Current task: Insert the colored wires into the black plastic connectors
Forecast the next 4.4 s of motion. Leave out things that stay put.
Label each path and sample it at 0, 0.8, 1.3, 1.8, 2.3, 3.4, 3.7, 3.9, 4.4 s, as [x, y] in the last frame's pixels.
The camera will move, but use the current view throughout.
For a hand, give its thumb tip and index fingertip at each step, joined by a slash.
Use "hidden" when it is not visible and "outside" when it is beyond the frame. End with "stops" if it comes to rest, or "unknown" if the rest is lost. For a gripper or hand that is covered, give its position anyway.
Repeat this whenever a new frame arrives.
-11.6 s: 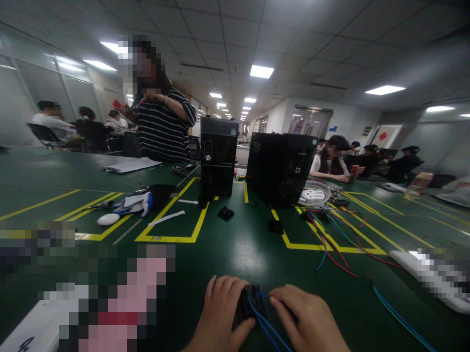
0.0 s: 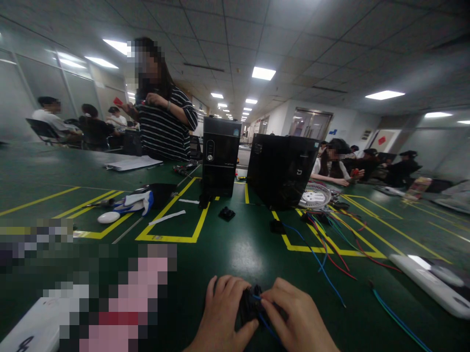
blue wire: [264, 304] [264, 319] [265, 320] [266, 322] [257, 311] [260, 307] [259, 304] [260, 303] [261, 313]
blue wire: [268, 328] [271, 334] [273, 337] [275, 341] hidden [266, 332] stops
right hand: [266, 299]/[259, 308] [266, 304]/[258, 313] [267, 311]/[260, 318] [268, 310]/[260, 313] [263, 320]/[257, 324] [267, 305]/[258, 312] [268, 304]/[259, 310] [270, 302]/[263, 309] [267, 312]/[259, 318]

